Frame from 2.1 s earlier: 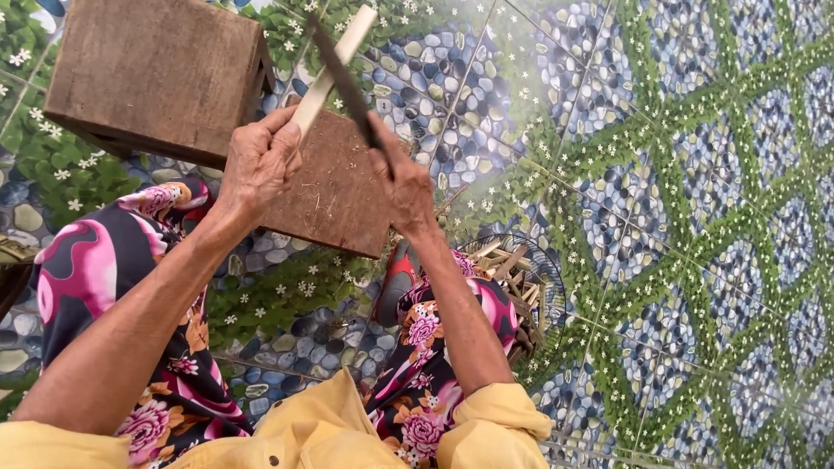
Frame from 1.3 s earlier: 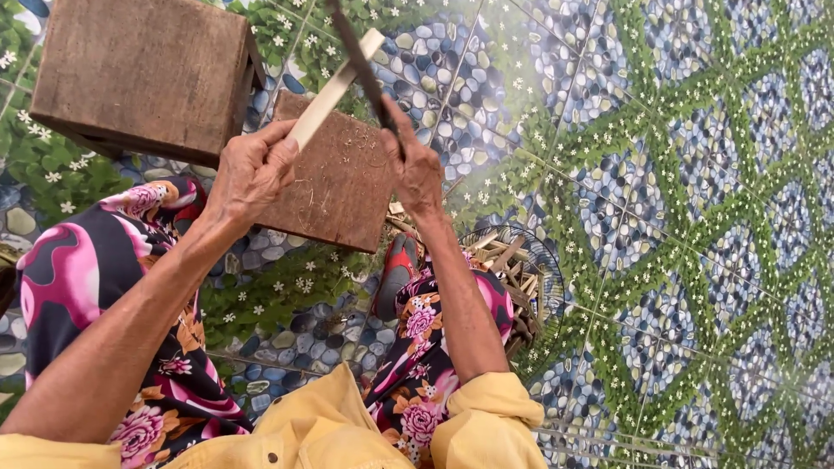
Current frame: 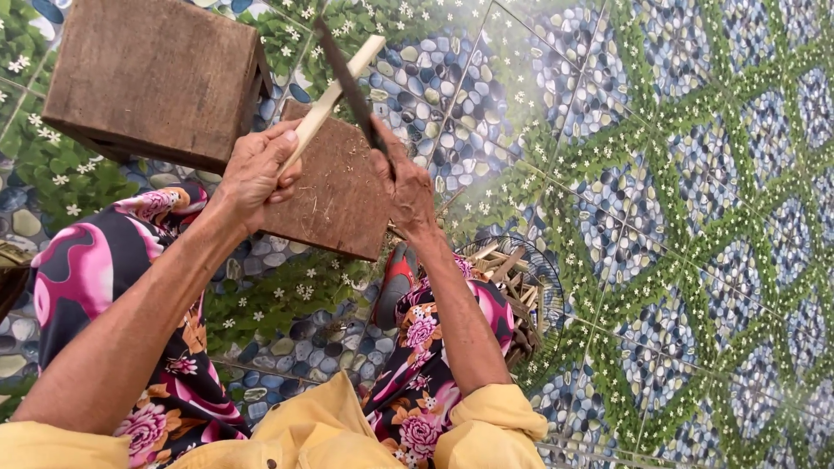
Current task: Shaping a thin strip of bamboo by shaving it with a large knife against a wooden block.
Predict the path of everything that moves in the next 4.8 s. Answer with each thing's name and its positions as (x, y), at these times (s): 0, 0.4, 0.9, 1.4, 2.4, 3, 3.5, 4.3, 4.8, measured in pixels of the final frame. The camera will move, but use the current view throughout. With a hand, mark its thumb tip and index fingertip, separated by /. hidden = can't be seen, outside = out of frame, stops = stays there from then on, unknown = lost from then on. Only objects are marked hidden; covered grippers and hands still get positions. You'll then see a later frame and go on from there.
thin bamboo strip: (325, 107) (333, 113) (360, 139) (392, 151) (313, 75) (302, 72) (349, 125) (338, 105) (343, 115)
large knife with wooden handle: (369, 126) (393, 113) (437, 106) (460, 127) (357, 123) (335, 141) (420, 105) (371, 120) (369, 129)
left hand: (296, 134)/(310, 120) (298, 145)/(315, 129) (321, 178)/(332, 165) (316, 180)/(354, 154) (291, 120)/(299, 114) (277, 116)/(285, 94) (318, 161)/(328, 139) (307, 146)/(319, 126) (309, 151)/(321, 133)
right hand: (368, 158)/(373, 122) (397, 144)/(402, 112) (438, 128)/(443, 109) (467, 121)/(429, 115) (365, 156)/(369, 136) (342, 171)/(348, 138) (417, 133)/(426, 106) (374, 152)/(384, 115) (374, 155)/(383, 122)

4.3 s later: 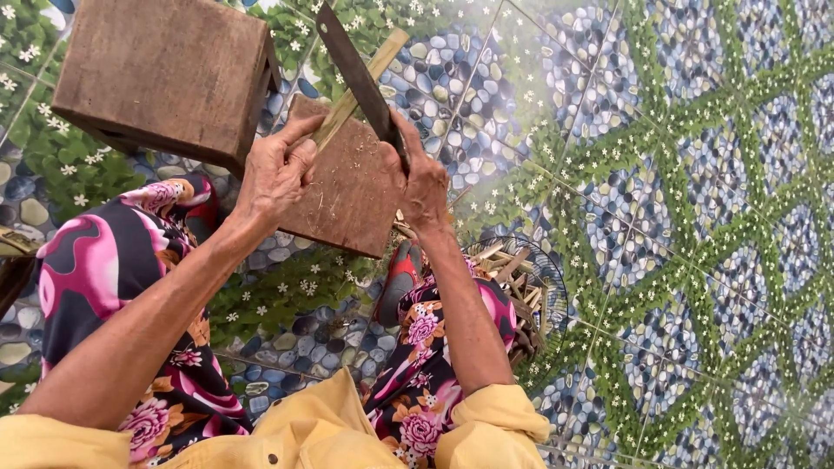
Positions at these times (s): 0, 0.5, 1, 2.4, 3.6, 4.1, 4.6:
thin bamboo strip: (347, 102) (351, 112) (358, 119) (376, 146) (346, 123) (355, 128) (376, 158)
large knife with wooden handle: (379, 117) (377, 126) (397, 116) (463, 116) (390, 123) (437, 107) (471, 123)
left hand: (314, 142)/(327, 123) (316, 147)/(328, 129) (316, 154)/(331, 138) (344, 178)/(347, 159) (311, 154)/(318, 145) (312, 162)/(320, 151) (341, 178)/(344, 174)
right hand: (381, 150)/(393, 113) (382, 153)/(392, 119) (395, 144)/(408, 112) (485, 123)/(456, 152) (390, 145)/(399, 125) (432, 126)/(436, 118) (456, 119)/(445, 123)

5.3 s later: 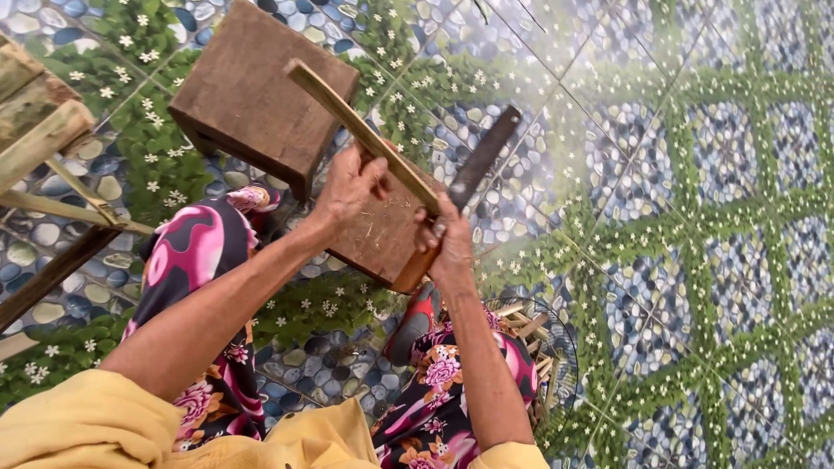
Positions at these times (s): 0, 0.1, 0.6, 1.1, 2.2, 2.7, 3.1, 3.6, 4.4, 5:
thin bamboo strip: (365, 135) (367, 124) (417, 124) (415, 150) (416, 180) (418, 191) (418, 184) (421, 176) (407, 175) (406, 173)
large knife with wooden handle: (456, 198) (442, 197) (422, 172) (428, 174) (463, 168) (480, 164) (505, 161) (471, 171) (457, 168) (445, 176)
left hand: (387, 158)/(389, 158) (399, 169)/(402, 165) (395, 158)/(412, 157) (398, 169)/(413, 165) (400, 194)/(418, 181) (401, 204)/(418, 196) (398, 196)/(415, 189) (406, 203)/(417, 189) (386, 197)/(404, 180) (389, 194)/(403, 182)
right hand: (442, 192)/(433, 204) (424, 200)/(417, 206) (417, 206)/(433, 175) (428, 202)/(440, 171) (458, 193)/(474, 165) (471, 189)/(488, 164) (497, 182)/(510, 159) (465, 190)/(475, 171) (446, 191)/(462, 163) (440, 198)/(451, 169)

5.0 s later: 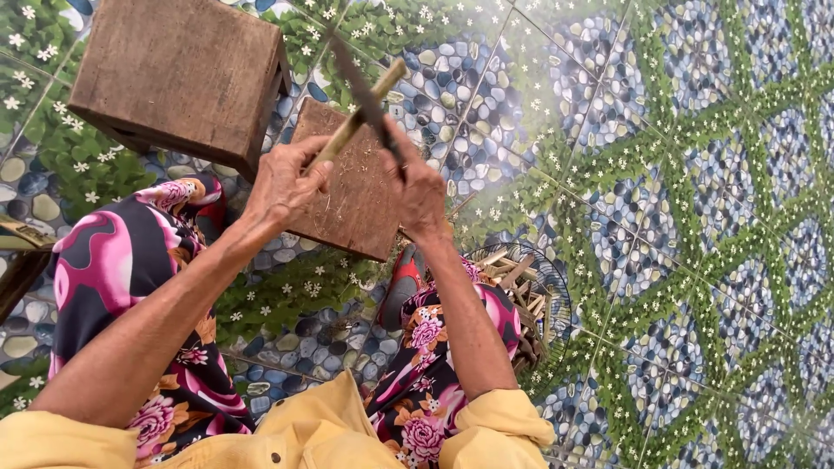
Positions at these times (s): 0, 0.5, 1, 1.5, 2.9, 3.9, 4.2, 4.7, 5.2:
thin bamboo strip: (341, 137) (341, 139) (341, 158) (345, 150) (322, 107) (333, 125) (336, 137) (346, 144) (337, 142)
large knife with wooden handle: (383, 133) (384, 130) (405, 123) (398, 129) (351, 148) (370, 139) (371, 142) (389, 133) (381, 132)
left hand: (328, 164)/(341, 148) (329, 164)/(342, 147) (333, 177)/(346, 160) (334, 175)/(343, 157) (315, 135)/(328, 127) (323, 150)/(337, 137) (329, 157)/(341, 145) (335, 168)/(349, 155) (327, 164)/(338, 150)
right hand: (382, 157)/(388, 124) (380, 153)/(388, 117) (399, 144)/(409, 114) (396, 149)/(407, 118) (354, 175)/(358, 136) (373, 163)/(376, 131) (377, 164)/(379, 132) (391, 153)/(395, 124) (386, 156)/(392, 129)

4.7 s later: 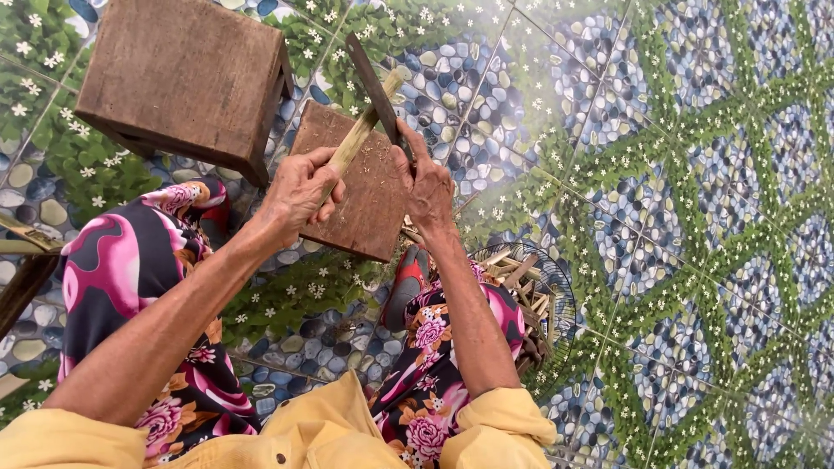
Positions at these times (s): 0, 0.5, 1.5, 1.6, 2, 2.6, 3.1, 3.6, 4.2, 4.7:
thin bamboo strip: (351, 143) (341, 141) (341, 153) (342, 146) (342, 156) (365, 149) (378, 174) (385, 198) (359, 245) (324, 174)
large knife with wooden handle: (394, 132) (385, 131) (404, 122) (388, 132) (407, 123) (444, 125) (473, 139) (460, 167) (447, 171) (363, 160)
left hand: (340, 166)/(353, 154) (332, 162)/(343, 149) (334, 171)/(348, 158) (331, 168)/(345, 155) (336, 173)/(351, 160) (338, 174)/(355, 162) (357, 186)/(358, 193) (375, 197)/(374, 222) (366, 256)/(388, 229) (338, 188)/(348, 140)
right hand: (395, 152)/(399, 123) (390, 155)/(396, 128) (404, 145)/(411, 118) (392, 155)/(397, 131) (407, 144)/(415, 120) (426, 133)/(410, 141) (447, 145)/(436, 176) (436, 175)/(414, 170) (415, 175)/(417, 195) (371, 187)/(372, 151)

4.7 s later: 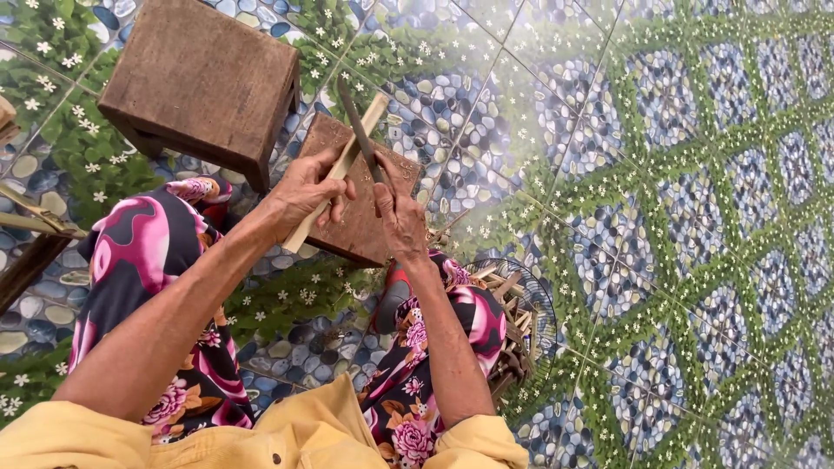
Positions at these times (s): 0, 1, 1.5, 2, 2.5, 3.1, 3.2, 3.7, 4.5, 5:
thin bamboo strip: (336, 172) (329, 169) (335, 183) (356, 183) (334, 149) (306, 107) (313, 106) (305, 90) (316, 104) (346, 158)
large knife with wooden handle: (371, 162) (367, 161) (375, 150) (432, 151) (442, 162) (377, 170) (366, 167) (332, 175) (339, 178) (386, 140)
left hand: (348, 184)/(359, 143) (331, 181)/(341, 149) (337, 197)/(346, 160) (344, 193)/(355, 188) (317, 138)/(317, 125) (327, 142)/(331, 132) (319, 137)/(325, 128) (290, 122)/(314, 128) (303, 131)/(321, 131) (329, 180)/(343, 164)
right hand: (378, 185)/(380, 155) (372, 181)/(375, 153) (382, 171)/(384, 145) (416, 153)/(409, 155) (420, 159)/(413, 171) (350, 185)/(348, 183) (341, 184)/(340, 184) (337, 197)/(337, 162) (341, 197)/(343, 163) (387, 161)/(390, 135)

